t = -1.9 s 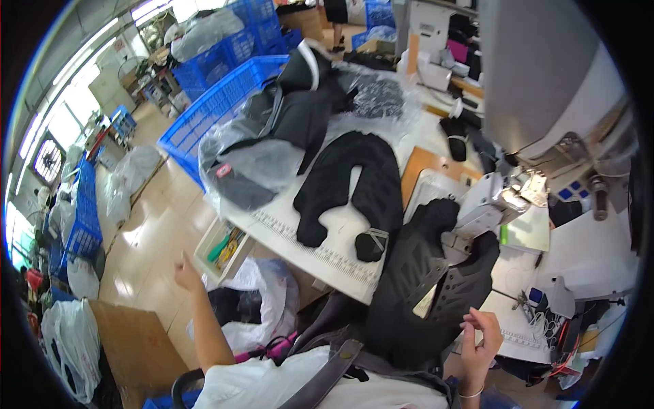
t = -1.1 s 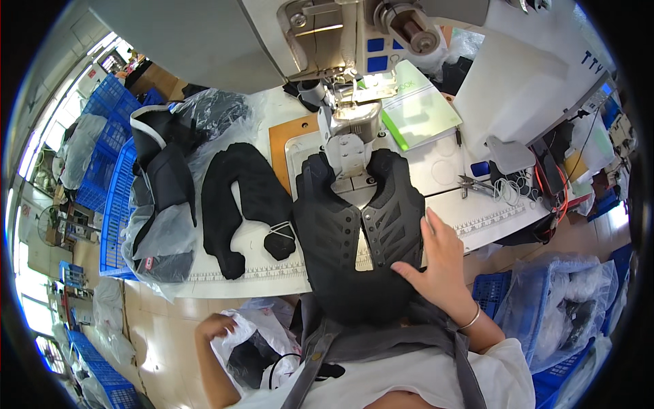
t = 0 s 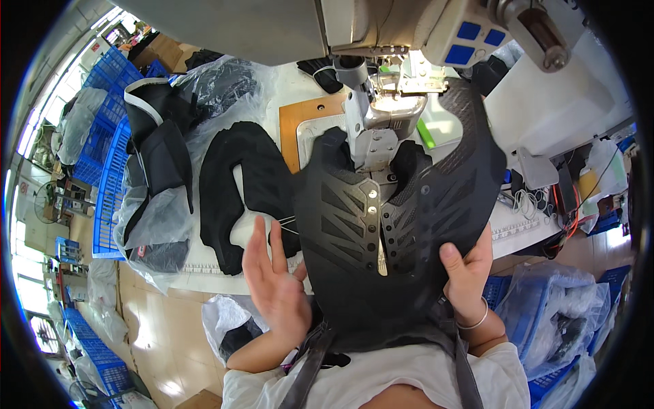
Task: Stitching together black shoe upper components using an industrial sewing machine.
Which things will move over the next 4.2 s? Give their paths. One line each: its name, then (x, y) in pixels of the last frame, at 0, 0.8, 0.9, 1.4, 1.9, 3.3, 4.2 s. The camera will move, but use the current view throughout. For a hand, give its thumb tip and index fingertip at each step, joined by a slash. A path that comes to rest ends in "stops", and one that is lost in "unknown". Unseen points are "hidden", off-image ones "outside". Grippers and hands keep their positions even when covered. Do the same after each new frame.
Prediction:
black shoe upper: (383, 261) (391, 209) (392, 207) (389, 208) (388, 203) (392, 147) (381, 148)
left hand: (294, 276)/(264, 230) (331, 169)/(341, 158) (333, 166)/(341, 154) (334, 169)/(343, 156) (336, 160)/(347, 166) (328, 88)/(337, 84) (281, 86)/(296, 82)
right hand: (445, 245)/(461, 201) (472, 172)/(460, 139) (476, 184)/(461, 139) (462, 184)/(458, 153) (463, 178)/(459, 145) (459, 112)/(442, 88) (456, 131)/(442, 123)

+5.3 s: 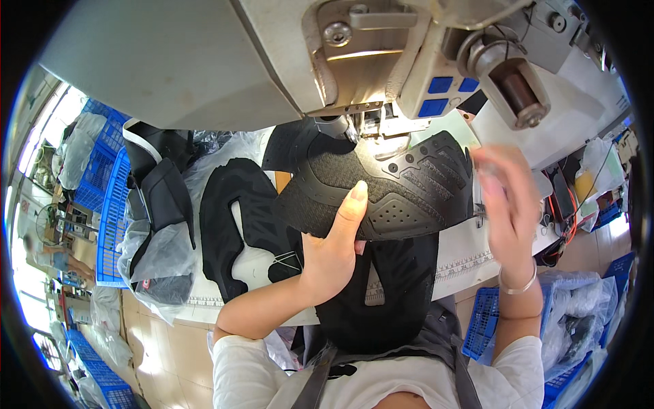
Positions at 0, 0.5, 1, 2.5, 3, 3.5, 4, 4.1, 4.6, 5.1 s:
black shoe upper: (373, 189) (382, 188) (381, 183) (376, 194) (373, 191) (368, 191) (368, 191) (369, 193) (360, 198) (369, 194)
metal thread snips: (502, 215) (502, 215) (502, 215) (502, 215) (503, 209) (480, 182) (501, 230) (489, 230) (489, 242) (489, 242)
left hand: (356, 189)/(364, 201) (344, 183)/(352, 175) (345, 187)/(345, 169) (376, 209)/(382, 196) (376, 212)/(379, 197) (379, 212)/(390, 201) (380, 209)/(395, 217) (381, 209)/(398, 214) (368, 210)/(376, 244) (356, 207)/(367, 222)
right hand: (488, 176)/(479, 156) (457, 148)/(445, 129) (452, 143)/(441, 126) (507, 215)/(508, 211) (503, 211)/(504, 203) (467, 193)/(474, 173) (491, 231)/(501, 218) (491, 236)/(498, 222) (463, 158)/(440, 150) (465, 158)/(453, 147)

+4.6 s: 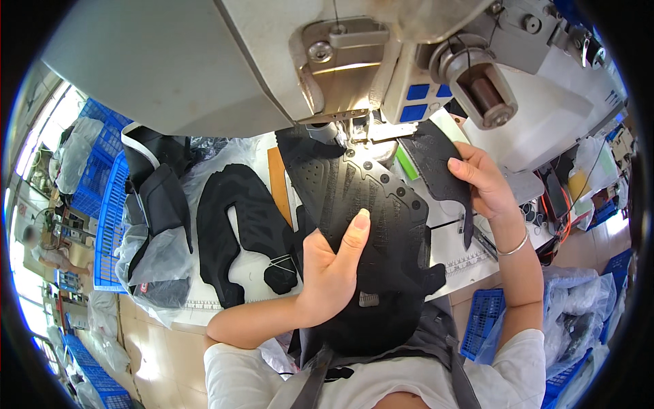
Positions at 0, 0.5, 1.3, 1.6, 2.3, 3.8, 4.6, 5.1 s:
black shoe upper: (353, 199) (364, 196) (337, 187) (333, 176) (322, 169) (244, 221) (226, 207) (226, 207)
black shoe upper: (368, 312) (368, 312) (368, 312) (368, 312) (368, 312) (368, 312) (367, 278) (375, 293)
left hand: (360, 211)/(369, 244) (348, 208)/(359, 223) (305, 180)/(317, 183) (304, 165)/(314, 169) (294, 131)/(303, 133) (208, 231)/(196, 221) (357, 308)/(317, 254) (310, 326)/(335, 314)
right hand: (454, 159)/(431, 152) (455, 159)/(443, 148) (457, 199)/(463, 157) (453, 182)/(454, 147) (448, 154)/(435, 127) (413, 255)/(435, 210) (416, 263)/(428, 228) (438, 237)/(435, 210)

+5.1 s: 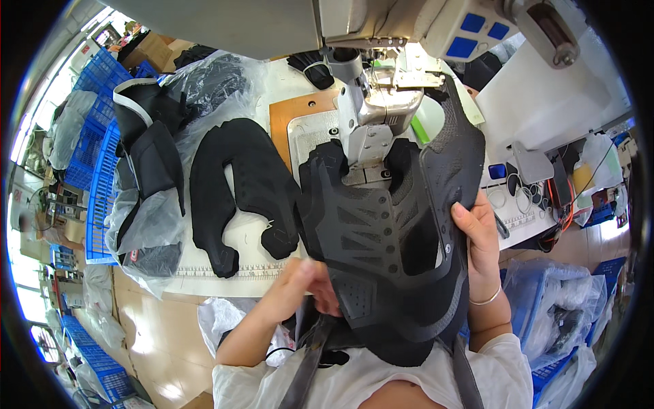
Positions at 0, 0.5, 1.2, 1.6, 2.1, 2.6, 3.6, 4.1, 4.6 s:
black shoe upper: (393, 261) (384, 186) (391, 184) (395, 180) (394, 174) (395, 158) (385, 135) (384, 145) (385, 142)
left hand: (313, 296)/(338, 283) (328, 147)/(348, 141) (334, 142)/(344, 133) (350, 169)/(334, 141) (351, 153)/(338, 130) (343, 123)/(334, 108) (326, 73)/(336, 64) (375, 248)/(374, 206) (379, 151)/(385, 158)
right hand: (455, 205)/(452, 178) (467, 156)/(453, 132) (455, 180)/(452, 148) (471, 174)/(464, 148) (473, 158)/(456, 134) (472, 125)/(451, 106) (460, 116)/(444, 103) (453, 155)/(436, 160) (513, 190)/(499, 175)

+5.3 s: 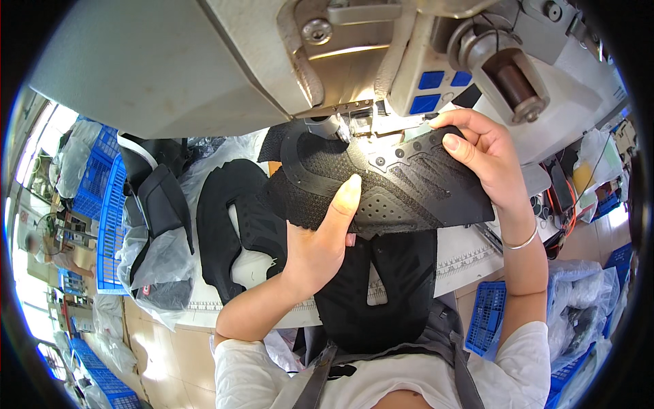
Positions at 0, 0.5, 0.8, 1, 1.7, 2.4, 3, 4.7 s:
black shoe upper: (380, 184) (377, 180) (379, 180) (379, 180) (373, 195) (342, 200) (332, 185) (240, 221)
left hand: (350, 187)/(355, 187) (348, 179)/(350, 178) (343, 175)/(347, 178) (339, 170)/(345, 175) (407, 224)/(414, 224) (316, 221)/(327, 216) (311, 185)/(320, 187) (203, 244)/(194, 233)
right hand: (447, 139)/(435, 128) (443, 138)/(432, 129) (443, 140)/(432, 129) (444, 144)/(433, 131) (450, 201)/(434, 168) (470, 207)/(459, 188) (471, 174)/(454, 161) (418, 253)/(435, 206)

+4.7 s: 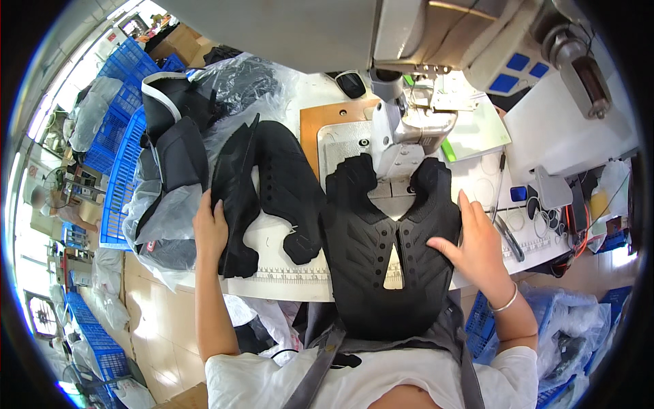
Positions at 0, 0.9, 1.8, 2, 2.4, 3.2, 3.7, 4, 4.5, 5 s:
black shoe upper: (261, 182) (261, 153) stops
black shoe upper: (391, 261) (391, 261) (408, 244) (412, 250) (412, 249) (410, 202) (413, 205) (416, 200) (418, 190) (423, 172)
left hand: (218, 202)/(209, 190) (369, 281)/(336, 220) (389, 260)/(374, 216) (383, 248)/(367, 208) (371, 226)/(395, 233) unknown
right hand: (438, 240)/(462, 196) (422, 268)/(443, 225) (473, 215)/(484, 216) (456, 212)/(463, 205) (470, 189)/(456, 174) (486, 190)/(481, 156) (485, 191)/(482, 162) (488, 193)/(486, 164) (495, 177)/(485, 154) (491, 150)/(478, 131)

